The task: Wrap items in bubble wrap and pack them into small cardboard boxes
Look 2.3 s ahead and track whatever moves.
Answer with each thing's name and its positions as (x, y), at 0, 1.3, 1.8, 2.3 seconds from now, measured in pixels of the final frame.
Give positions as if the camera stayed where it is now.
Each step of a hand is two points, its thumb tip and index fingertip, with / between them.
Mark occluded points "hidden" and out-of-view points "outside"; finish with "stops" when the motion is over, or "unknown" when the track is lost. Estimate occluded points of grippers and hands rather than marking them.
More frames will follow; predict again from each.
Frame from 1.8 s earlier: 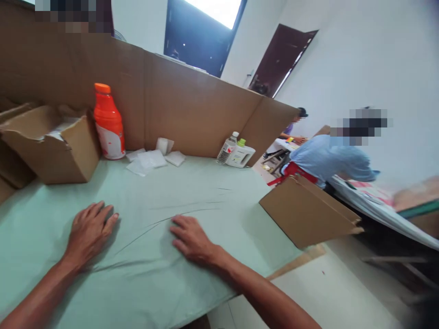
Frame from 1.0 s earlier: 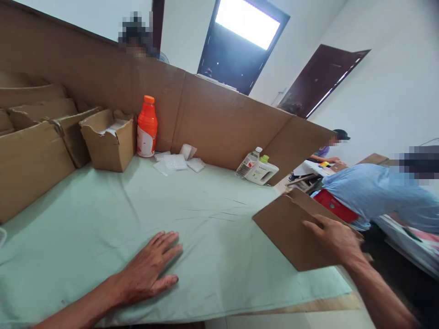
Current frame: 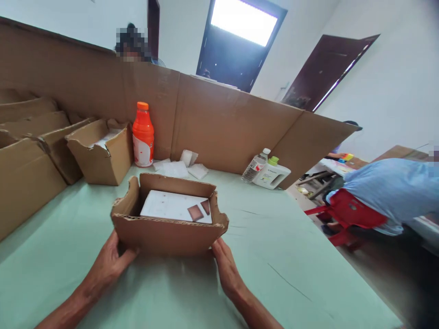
open cardboard box with white product carton: (170, 222) hidden hidden (159, 218)
bubble wrap piece: (176, 169) (182, 168) (226, 203) (225, 203)
right hand: (211, 237)/(200, 232) (191, 169)/(189, 171) (237, 201)/(235, 204) (231, 221)/(228, 214)

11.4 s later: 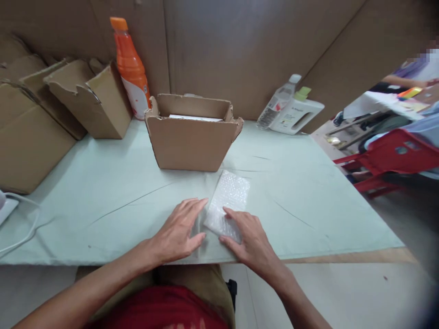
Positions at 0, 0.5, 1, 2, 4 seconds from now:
open cardboard box with white product carton: (191, 135) (191, 135) (191, 135) (191, 135) (156, 170)
bubble wrap piece: (227, 203) (224, 216) (225, 212) (216, 227) hidden
left hand: (199, 233)/(209, 203) (203, 243)/(212, 215) (205, 226)/(213, 204) (201, 237)/(214, 219) (98, 202)/(103, 190)
right hand: (225, 232)/(223, 210) (232, 252)/(228, 235) (229, 250)/(220, 241) (231, 248)/(226, 237) unknown

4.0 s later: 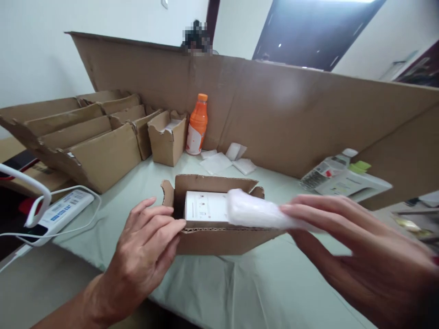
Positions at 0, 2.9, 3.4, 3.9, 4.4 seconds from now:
open cardboard box with white product carton: (218, 218) (142, 169) (140, 160) (139, 157) (137, 157)
left hand: (172, 233)/(185, 226) (136, 208)/(116, 189) (139, 195)/(119, 179) (140, 197)/(123, 183) (136, 195)/(120, 181)

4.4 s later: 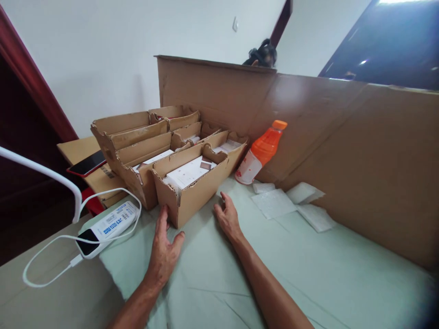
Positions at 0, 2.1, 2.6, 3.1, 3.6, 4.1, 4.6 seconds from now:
bubble wrap piece: hidden hidden hidden (242, 230) (276, 205) stops
bubble wrap piece: hidden hidden hidden hidden hidden (221, 151) (284, 148)
left hand: (180, 230)/(166, 206) (191, 178)/(183, 175) (177, 188)/(171, 194) (246, 240)/(247, 245) (232, 231)/(235, 212) (223, 217)/(215, 198) (222, 218)/(217, 199)
right hand: (215, 205)/(218, 191) (214, 220)/(208, 214) (214, 220)/(208, 215) (271, 245)/(247, 204) (282, 178)/(281, 173) (224, 154)/(226, 152) (291, 139)/(292, 142)

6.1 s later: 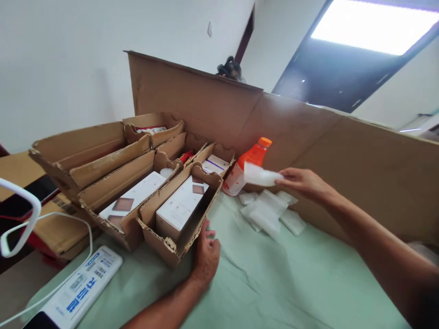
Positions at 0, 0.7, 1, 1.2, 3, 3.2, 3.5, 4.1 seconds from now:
bubble wrap piece: (262, 175) (258, 197) (256, 206) (256, 206) (256, 206) (256, 206) (256, 206) hidden
bubble wrap piece: (166, 173) (185, 158) (194, 150) (255, 180) (263, 195) (263, 195) (263, 195) hidden
bubble wrap piece: hidden hidden hidden hidden hidden (136, 100) (248, 218) (259, 200)
right hand: (275, 177)/(282, 179) (161, 164)/(160, 168) (214, 146)/(210, 147) (276, 181)/(271, 179) (209, 231)/(203, 229) (213, 228)/(208, 222) (270, 235)/(248, 203) (253, 201)/(258, 194)

